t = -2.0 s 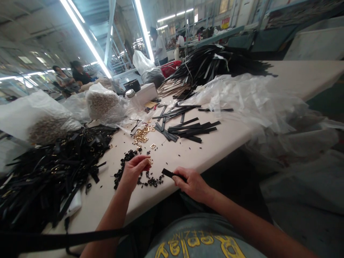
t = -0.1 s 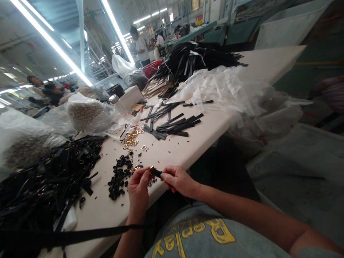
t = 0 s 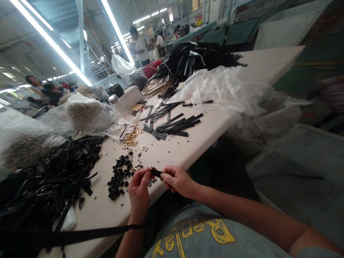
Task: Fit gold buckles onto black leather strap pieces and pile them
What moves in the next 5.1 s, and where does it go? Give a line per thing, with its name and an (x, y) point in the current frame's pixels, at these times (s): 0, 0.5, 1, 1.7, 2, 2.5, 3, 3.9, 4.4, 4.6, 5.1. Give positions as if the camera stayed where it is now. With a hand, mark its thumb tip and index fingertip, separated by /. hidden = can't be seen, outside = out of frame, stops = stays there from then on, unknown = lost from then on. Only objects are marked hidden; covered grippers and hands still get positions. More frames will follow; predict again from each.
black leather strap: (159, 174) (156, 172) (160, 175) (159, 181) (155, 180) (155, 180) (154, 178) (157, 176) (161, 182) (162, 182) (157, 182)
gold buckle: (151, 168) (152, 174) (155, 176) (148, 179) (154, 179) (154, 178) (157, 179) (157, 175) (157, 181) (156, 181) (154, 183)
left hand: (148, 173)/(148, 170) (151, 178)/(152, 177) (159, 179)/(152, 169) (148, 179)/(145, 175) (151, 181)/(149, 178) (150, 180)/(148, 178) (154, 179)/(152, 175) (155, 182)/(154, 175) (156, 186)/(155, 175) (157, 188)/(155, 177) (152, 183)/(151, 183)
right hand: (160, 176)/(163, 181) (159, 175)/(161, 180) (160, 177)/(160, 180) (163, 183)/(163, 185) (160, 183)/(161, 186) (159, 182)/(158, 186) (159, 180)/(158, 185) (158, 179)/(161, 185) (159, 185)/(161, 190) (159, 186)/(162, 191) (158, 186)/(165, 191)

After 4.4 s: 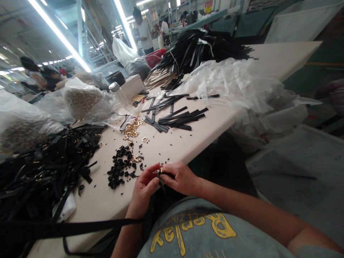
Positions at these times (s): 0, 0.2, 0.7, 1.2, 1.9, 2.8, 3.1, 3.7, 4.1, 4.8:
black leather strap: (163, 174) (164, 175) (159, 174) (166, 176) (159, 174) (152, 151) (140, 176) (153, 139) (154, 140) (151, 148)
left hand: (158, 178)/(157, 167) (159, 179)/(157, 169) (155, 174)/(153, 175) (156, 174)/(156, 175) (159, 177)/(159, 176) (153, 174)/(151, 170) (154, 180)/(153, 176) (141, 167)/(142, 163) (132, 166)/(133, 165) (134, 159)/(134, 161)
right hand: (161, 177)/(163, 182) (161, 178)/(164, 183) (161, 178)/(167, 183) (162, 180)/(167, 178) (161, 171)/(161, 172) (155, 169)/(155, 175) (156, 182)/(154, 181) (162, 149)/(163, 156) (163, 148)/(164, 153) (159, 156)/(159, 161)

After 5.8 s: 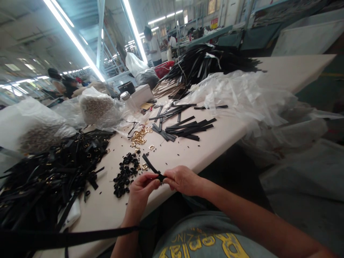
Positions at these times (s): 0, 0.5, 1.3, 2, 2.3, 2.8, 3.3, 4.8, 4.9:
black leather strap: (154, 170) (152, 167) (155, 171) (147, 177) (147, 178) (141, 183) hidden hidden hidden
black keeper loop: (160, 177) (158, 176) (162, 180) (157, 180) (159, 180) (148, 183) hidden hidden hidden
black leather strap: hidden hidden hidden hidden hidden hidden (163, 136) (152, 138) (153, 145)
left hand: (158, 181)/(157, 177) (155, 178)/(155, 175) (164, 186)/(166, 182) (155, 180)/(154, 177) (159, 181)/(159, 178) (141, 181)/(145, 181) outside (122, 190)/(123, 186) (121, 190)/(122, 186)
right hand: (163, 181)/(169, 186) (163, 178)/(163, 186) (167, 190)/(162, 189) (164, 185)/(164, 190) (164, 184)/(163, 189) (166, 172)/(164, 170) (173, 157)/(174, 156) (160, 142)/(159, 143) (160, 148)/(160, 148)

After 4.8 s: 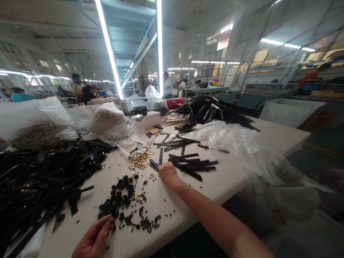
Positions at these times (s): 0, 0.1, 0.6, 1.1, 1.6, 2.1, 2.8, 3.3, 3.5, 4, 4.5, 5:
black leather strap: (155, 166) (155, 173) (162, 185) (156, 187) (150, 228) (156, 234) (157, 234) (157, 237) (159, 225) (153, 235) (151, 235) (153, 232)
black leather strap: hidden hidden (161, 181) (167, 187) stops
left hand: (108, 224)/(108, 218) (108, 224)/(107, 218) (107, 224)/(106, 217) (119, 222)/(117, 212) (135, 223)/(135, 221) (143, 230)/(139, 230) (143, 231)/(141, 221) (149, 239)/(153, 236) (141, 238)/(143, 242) (146, 234)/(145, 245) (127, 225)/(128, 226) (116, 213)/(115, 214)
right hand: (161, 171)/(160, 172) (161, 178)/(160, 178) (166, 178)/(167, 180) (163, 187)/(163, 191) (154, 231)/(152, 223) (152, 239)/(152, 235) (152, 240)/(153, 231) (153, 240)/(157, 241) (159, 229)/(160, 231) (151, 239)/(150, 232) (153, 236)/(156, 243) (155, 234)/(157, 238)

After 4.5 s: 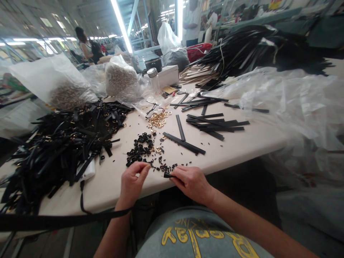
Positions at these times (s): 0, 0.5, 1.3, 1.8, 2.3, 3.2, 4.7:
black leather strap: (169, 176) (171, 174) (170, 168) (175, 175) (173, 176) (180, 169) (195, 181)
black keeper loop: hidden hidden (163, 167) (170, 174) (169, 175) (175, 167) (188, 177)
left hand: (149, 167)/(150, 168) (141, 159)/(139, 159) (161, 167)/(158, 168) (167, 176)/(165, 173) (168, 176)/(166, 175) (148, 155)/(148, 154) (159, 149)/(161, 150)
right hand: (172, 177)/(174, 181) (173, 176)/(175, 178) (169, 169)/(172, 171) (171, 178)/(169, 170) (167, 180)/(166, 175) (180, 170)/(182, 176) (196, 182)/(196, 188)

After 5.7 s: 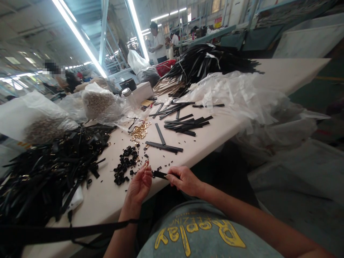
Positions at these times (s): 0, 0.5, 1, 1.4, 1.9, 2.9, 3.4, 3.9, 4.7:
black leather strap: (166, 176) (164, 178) (162, 180) (161, 180) (162, 176) (165, 174) (161, 175) (161, 175) (158, 173)
gold buckle: (147, 166) (149, 171) (150, 175) (150, 173) (150, 171) (156, 171) (155, 172) (158, 173) (161, 176)
left hand: (146, 169)/(146, 163) (147, 171)/(145, 165) (149, 173)/(147, 170) (148, 173)/(146, 167) (148, 169)/(148, 166) (153, 171)/(152, 172) (152, 171)/(152, 172) (156, 173)/(152, 169) (159, 174)/(156, 171)

